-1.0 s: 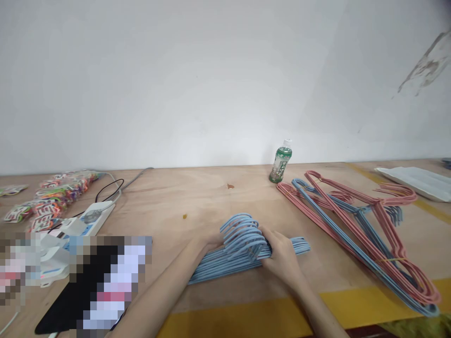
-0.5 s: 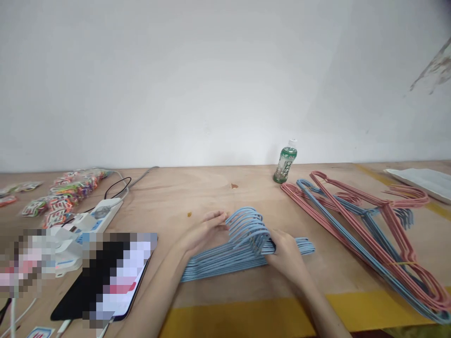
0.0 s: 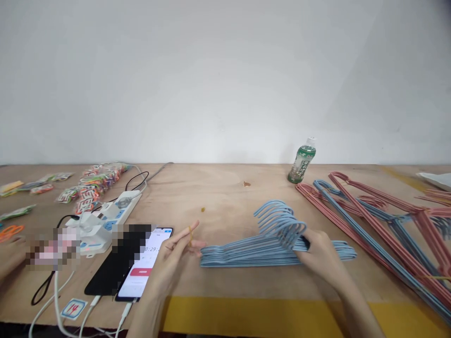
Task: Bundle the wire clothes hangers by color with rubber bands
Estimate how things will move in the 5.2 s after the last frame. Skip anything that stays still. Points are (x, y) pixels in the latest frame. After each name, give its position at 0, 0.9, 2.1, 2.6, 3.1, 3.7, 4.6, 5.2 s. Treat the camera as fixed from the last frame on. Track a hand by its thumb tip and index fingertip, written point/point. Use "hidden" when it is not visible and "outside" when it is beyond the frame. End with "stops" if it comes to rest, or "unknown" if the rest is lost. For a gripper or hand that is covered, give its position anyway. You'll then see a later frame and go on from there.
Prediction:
bunch of blue wire hangers: (276, 246) (300, 241) (331, 236) (307, 237) (296, 245) (299, 230) (319, 215) (292, 235)
yellow rubber band: (191, 235) (191, 249) (214, 259) (213, 269) (232, 269) (233, 228) (238, 204) (229, 238)
left hand: (192, 233)/(196, 222) (194, 251)/(195, 236) (222, 269)/(217, 239) (222, 286)/(221, 246) (239, 282)/(231, 256) (235, 248)/(231, 237) (212, 248)/(200, 234) (201, 231)/(201, 222)
right hand: (299, 244)/(295, 246) (320, 239)/(322, 244) (338, 235)/(339, 243) (326, 228)/(322, 235) (321, 234)/(312, 236) (310, 225)/(314, 235) (317, 221)/(334, 238) (311, 238)/(314, 247)

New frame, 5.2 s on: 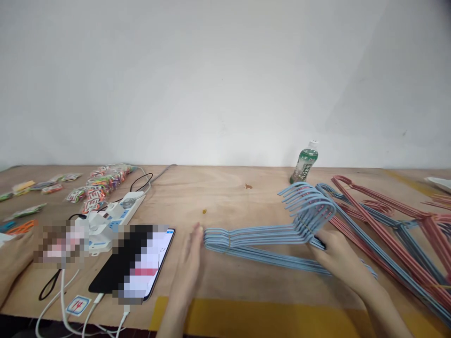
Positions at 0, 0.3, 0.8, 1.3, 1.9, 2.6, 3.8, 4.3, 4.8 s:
bunch of blue wire hangers: (292, 238) (279, 264) (263, 257) (270, 256) stops
yellow rubber band: (230, 240) (224, 284) (213, 277) hidden hidden hidden (221, 272) (221, 272) hidden
yellow rubber band: (204, 211) (204, 211) (224, 215) (252, 251) (256, 267) (247, 263) (260, 282) (271, 278) (287, 271)
left hand: (201, 232)/(202, 224) (206, 216)/(203, 213) (223, 212)/(224, 219) (250, 251)/(250, 255) (252, 265)/(243, 263) (244, 261)/(235, 260) (246, 273)/(246, 267) (260, 283)/(263, 285) (257, 273)/(247, 255)
right hand: (312, 242)/(314, 251) (283, 243)/(285, 253) (267, 237)/(271, 240) (257, 253)/(252, 258) (264, 275)/(260, 264) (272, 265)/(266, 258) (283, 284)/(288, 298) (276, 265)/(265, 272) (280, 268)/(269, 255)

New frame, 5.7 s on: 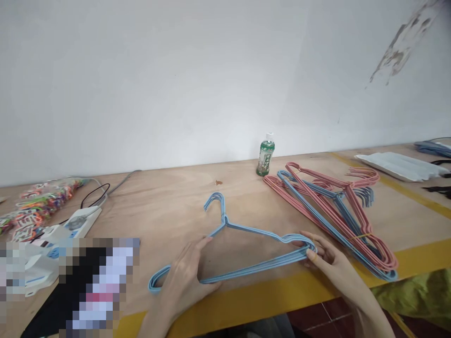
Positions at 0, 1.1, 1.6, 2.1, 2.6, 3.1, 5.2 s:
bunch of blue wire hangers: (230, 247) (218, 250) (213, 240) (204, 230) (203, 231) (206, 238) (201, 261)
yellow rubber band: (315, 249) (281, 240) (271, 229) (261, 206) (264, 205) (272, 221) (273, 246)
left hand: (212, 274)/(211, 238) (202, 273)/(197, 256) (202, 264)/(190, 243) (201, 254)/(180, 237) (201, 256)/(181, 241) (195, 262)/(183, 261) (173, 261)/(182, 266)
right hand: (304, 249)/(299, 233) (276, 254)/(266, 247) (282, 251)/(274, 260) (286, 236)/(291, 246) (279, 233)/(286, 216) (296, 225)/(288, 230) (278, 232)/(281, 237)

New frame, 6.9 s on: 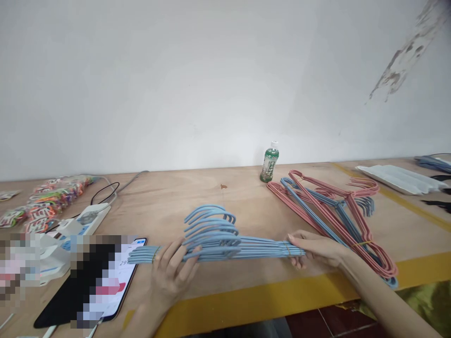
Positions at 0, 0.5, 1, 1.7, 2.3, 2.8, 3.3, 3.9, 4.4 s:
bunch of blue wire hangers: (218, 245) (224, 251) (225, 247) (218, 235) (218, 232) (222, 229) (228, 235) (223, 248) (223, 248)
yellow rubber band: (288, 249) (302, 269) (296, 259) (292, 218) (281, 219) (280, 218) (283, 224) hidden hidden
left hand: (193, 253)/(197, 257) (197, 261)/(199, 247) (201, 261)/(200, 240) (212, 260)/(191, 233) (213, 259)/(192, 229) (216, 258)/(194, 225) (222, 263)/(206, 227) (214, 291)/(205, 232) (188, 283)/(192, 246)
right hand: (286, 238)/(289, 255) (296, 258)/(302, 276) (278, 219)/(275, 257) (300, 200)/(296, 199) (304, 208)/(288, 199) (296, 205)/(279, 199) (299, 212)/(293, 211) (266, 249)/(261, 239) (263, 265)/(256, 234)

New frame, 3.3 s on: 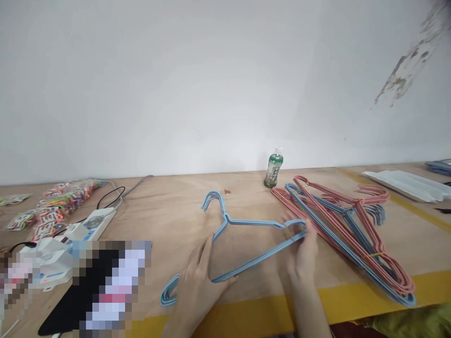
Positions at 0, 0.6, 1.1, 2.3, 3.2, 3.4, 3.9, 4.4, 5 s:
bunch of blue wire hangers: (233, 242) (227, 256) (228, 256) (227, 255) (228, 258) (228, 257) (229, 247) stops
yellow rubber band: hidden hidden hidden hidden (177, 283) (177, 282) (181, 266) stops
yellow rubber band: (290, 233) hidden hidden hidden (280, 262) (279, 262) (279, 258) (277, 253) (277, 252)
left hand: (227, 271)/(211, 234) (218, 301)/(209, 239) (192, 293)/(196, 253) (224, 286)/(223, 234) (162, 298)/(173, 267) (162, 294)/(175, 268) (167, 273)/(177, 255) (169, 271)/(180, 252) (172, 271)/(180, 252)
right hand: (306, 220)/(300, 219) (271, 258)/(266, 247) (268, 275)/(261, 242) (243, 283)/(243, 250) (288, 270)/(280, 247) (288, 268)/(279, 251) (286, 262)/(283, 251) (283, 258)/(280, 245) (285, 254)/(280, 245)

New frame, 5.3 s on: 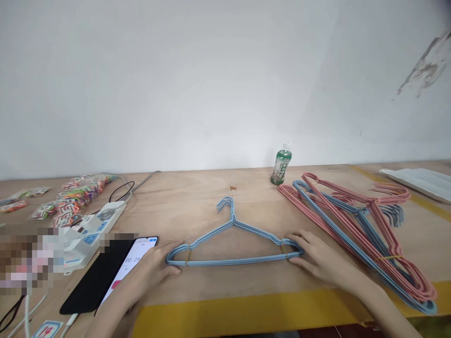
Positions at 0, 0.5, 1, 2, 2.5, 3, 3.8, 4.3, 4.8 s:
left hand: (174, 266)/(185, 242) (174, 265)/(184, 247) (171, 247)/(169, 238) (175, 248)/(164, 244) (183, 251)/(174, 246) (185, 250)/(177, 247) (185, 251)/(177, 246) (197, 250)/(174, 232) (212, 261)/(206, 233)
right hand: (292, 255)/(286, 239) (296, 253)/(284, 240) (300, 241)/(293, 235) (301, 248)/(303, 241) (289, 245)/(299, 244) (292, 243)/(305, 242) (292, 243)/(305, 241) (287, 246)/(300, 226) (266, 260)/(261, 233)

